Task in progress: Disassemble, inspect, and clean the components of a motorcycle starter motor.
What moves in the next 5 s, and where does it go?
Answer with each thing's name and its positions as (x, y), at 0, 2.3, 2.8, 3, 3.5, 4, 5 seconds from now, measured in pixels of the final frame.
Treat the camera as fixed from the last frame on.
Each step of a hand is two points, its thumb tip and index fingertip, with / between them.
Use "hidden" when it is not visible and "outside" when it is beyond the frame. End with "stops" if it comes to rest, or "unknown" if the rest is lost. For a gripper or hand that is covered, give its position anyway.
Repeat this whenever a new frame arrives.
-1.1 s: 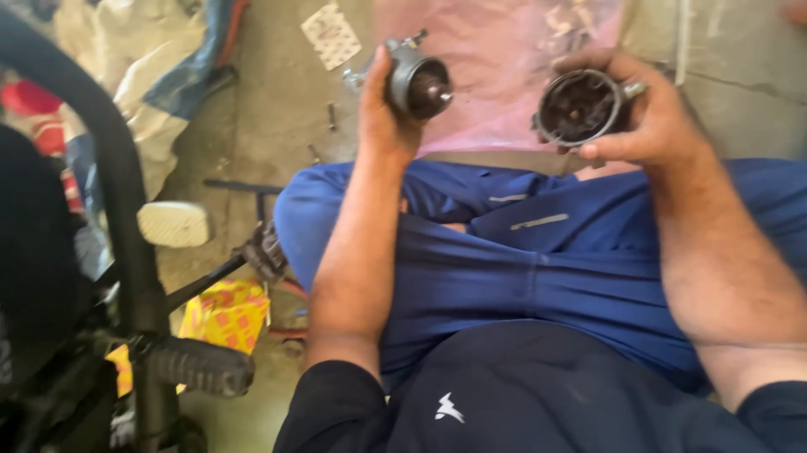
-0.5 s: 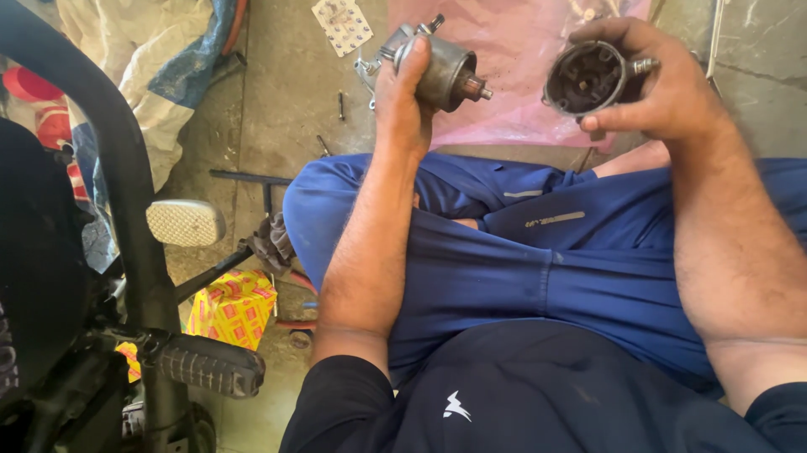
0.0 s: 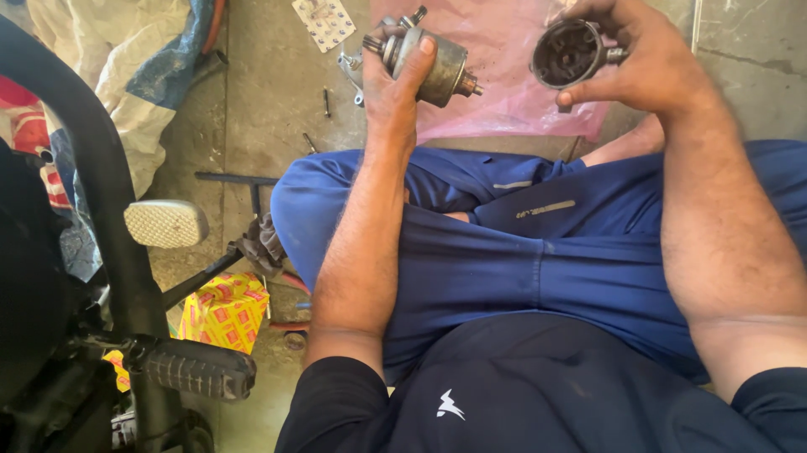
cylindrical metal starter motor housing: (430, 65) (436, 73) (431, 65) (419, 58) (425, 54) (394, 39) (413, 46)
starter armature with splined shaft: (467, 83) hidden (453, 92) (441, 85) (447, 89) (492, 149) (527, 90)
left hand: (423, 46)/(403, 28) (457, 62)/(417, 38) (424, 37)/outside (398, 30)/(380, 6) (408, 28)/(401, 9) (378, 12)/(385, 11) (368, 14)/(416, 19)

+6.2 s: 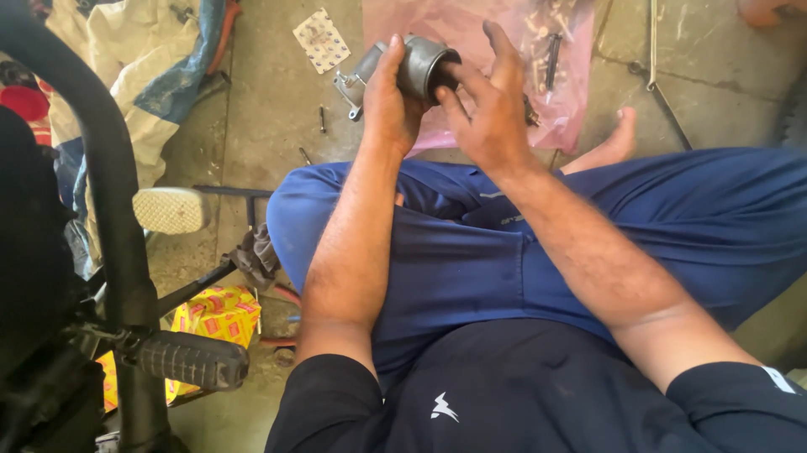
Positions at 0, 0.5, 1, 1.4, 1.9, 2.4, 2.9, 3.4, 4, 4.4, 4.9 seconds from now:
cylindrical metal starter motor housing: (426, 68) (443, 70) (472, 57) (451, 82) (447, 82) (434, 71) (463, 35) (527, 12) stops
starter armature with splined shaft: (530, 113) (530, 113) (530, 113) (530, 113) (530, 113) (530, 113) (530, 113) (530, 113) (530, 113) (513, 96) (491, 108)
small round metal ring plate: hidden hidden hidden hidden hidden (644, 22) (620, 41) (626, 43) (593, 55) (570, 65) (570, 69)
left hand: (393, 41)/(416, 41) (410, 44)/(429, 41) (412, 49)/(423, 44) (407, 45)/(438, 48) (443, 52)/(439, 47) (434, 53)/(413, 39) (492, 32)/outside (525, 47)/outside (498, 110)/(471, 75) (521, 96)/(481, 88) (491, 107)/(487, 85)
right hand: (444, 94)/(449, 66) (449, 88)/(455, 70) (473, 75)/(469, 58) (472, 96)/(470, 77) (468, 90)/(473, 77) (660, 7)/outside (625, 42)/(634, 32) (631, 43)/(632, 35) (590, 53)/(596, 47) (580, 69)/(579, 59) (580, 75)/(571, 46)

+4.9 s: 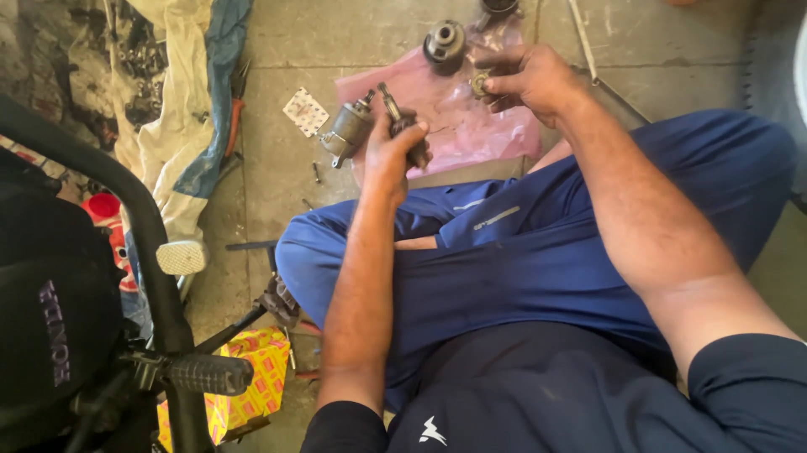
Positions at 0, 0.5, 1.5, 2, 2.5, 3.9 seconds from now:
left hand: (417, 129)/(413, 114) (410, 124)/(407, 108) (395, 122)/(379, 102) (403, 134)/(380, 105) (413, 148)/(391, 114) (392, 140)/(375, 108)
right hand: (488, 86)/(478, 67) (477, 106)/(467, 90) (417, 145)/(421, 114) (439, 119)/(433, 113) (453, 109)/(443, 117) (429, 147)/(427, 120)

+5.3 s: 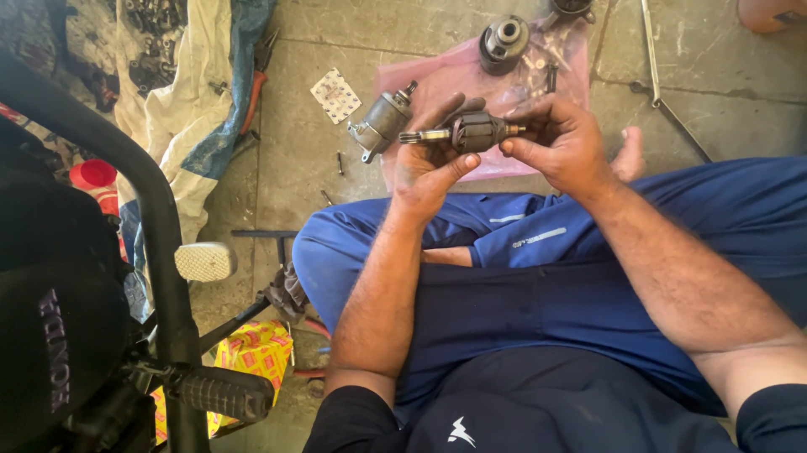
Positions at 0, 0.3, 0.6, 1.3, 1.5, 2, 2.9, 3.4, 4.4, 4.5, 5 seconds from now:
starter armature with splined shaft: (477, 131) (484, 124) (477, 125) (479, 129) (483, 149) (515, 135) (488, 153) (468, 143) (506, 140) (515, 141) (497, 152)
dirty grey rag: (286, 291) (286, 291) (286, 291) (286, 291) (286, 291) (251, 280) (506, 123) (550, 109) (511, 148) (517, 149) (514, 155)
left hand: (478, 160)/(458, 97) (468, 148)/(459, 97) (449, 130)/(453, 99) (468, 121)/(451, 96) (351, 208)/(329, 189) (252, 296)/(241, 298) (461, 145)/(487, 136) (448, 144)/(452, 125) (489, 165)/(490, 132) (507, 169)/(500, 130) (480, 160)/(479, 126)
right hand: (510, 146)/(515, 119) (514, 137)/(521, 113) (508, 125)/(499, 125) (478, 156)/(459, 134) (488, 152)/(479, 139) (541, 117)/(503, 127) (512, 130)/(512, 113) (572, 133)/(550, 100) (527, 123)/(502, 129) (546, 108)/(511, 120) (526, 146)/(495, 145)

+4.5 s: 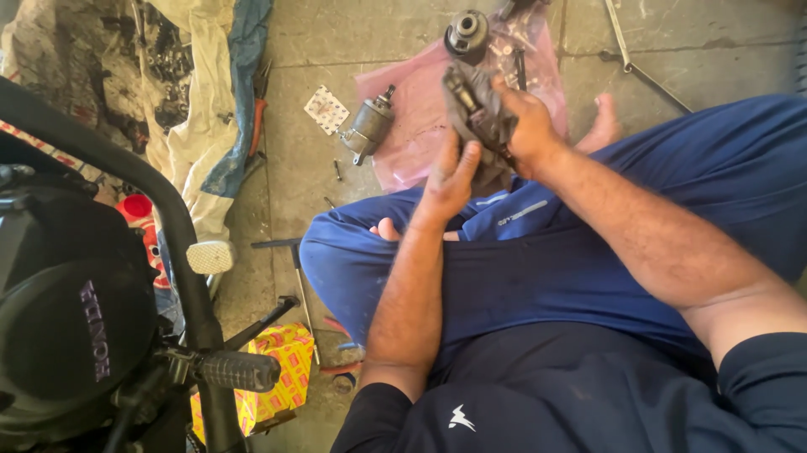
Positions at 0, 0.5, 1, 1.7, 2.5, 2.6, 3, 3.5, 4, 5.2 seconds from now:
starter armature with splined shaft: (477, 116) (457, 127) (473, 141) (430, 141) (413, 165) (411, 167) (406, 165) (414, 166) (418, 161) (432, 155)
dirty grey rag: (483, 123) (471, 127) (473, 127) (467, 141) (485, 120) (454, 146) (445, 153) (468, 201) (467, 184) (476, 144)
left hand: (472, 143)/(463, 108) (444, 137)/(443, 107) (435, 128)/(428, 98) (388, 136)/(392, 127) (351, 153)/(376, 149) (352, 153)/(378, 147) (368, 146)/(384, 134) (404, 148)/(422, 139) (395, 130)/(409, 115) (420, 137)/(445, 132)
right hand: (498, 79)/(471, 97) (476, 116)/(452, 121) (485, 92)/(464, 106) (463, 142)/(454, 119) (497, 95)/(460, 107) (464, 146)/(451, 142) (448, 164)/(464, 161) (458, 206)/(445, 193) (460, 193)/(451, 179) (451, 175)/(444, 157)

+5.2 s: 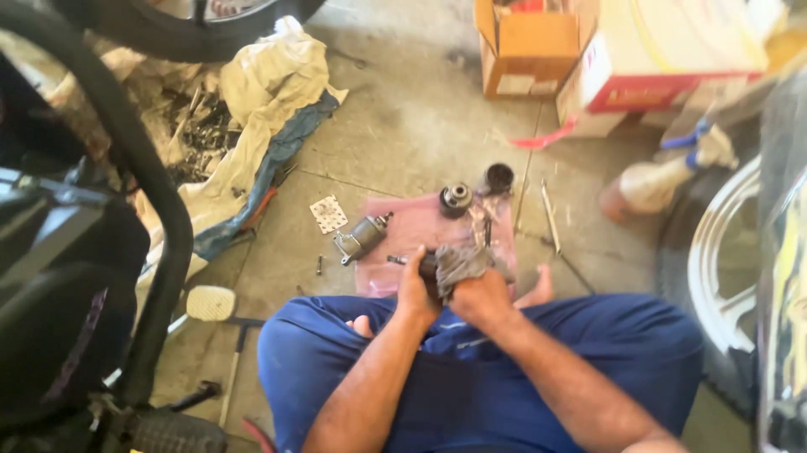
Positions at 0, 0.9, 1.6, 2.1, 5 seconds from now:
starter armature with splined shaft: (426, 266) (424, 261) hidden hidden (362, 362)
dirty grey rag: (467, 266) (457, 283) (445, 287) hidden (342, 373)
left hand: (421, 248)/(441, 250) (435, 250)/(447, 257) (420, 264)/(431, 279) (429, 217)/(439, 231) unknown
right hand: (444, 285)/(441, 268) (513, 388)/(507, 350) (560, 326)/(564, 304) (627, 275)/(637, 256) (571, 281)/(589, 275)

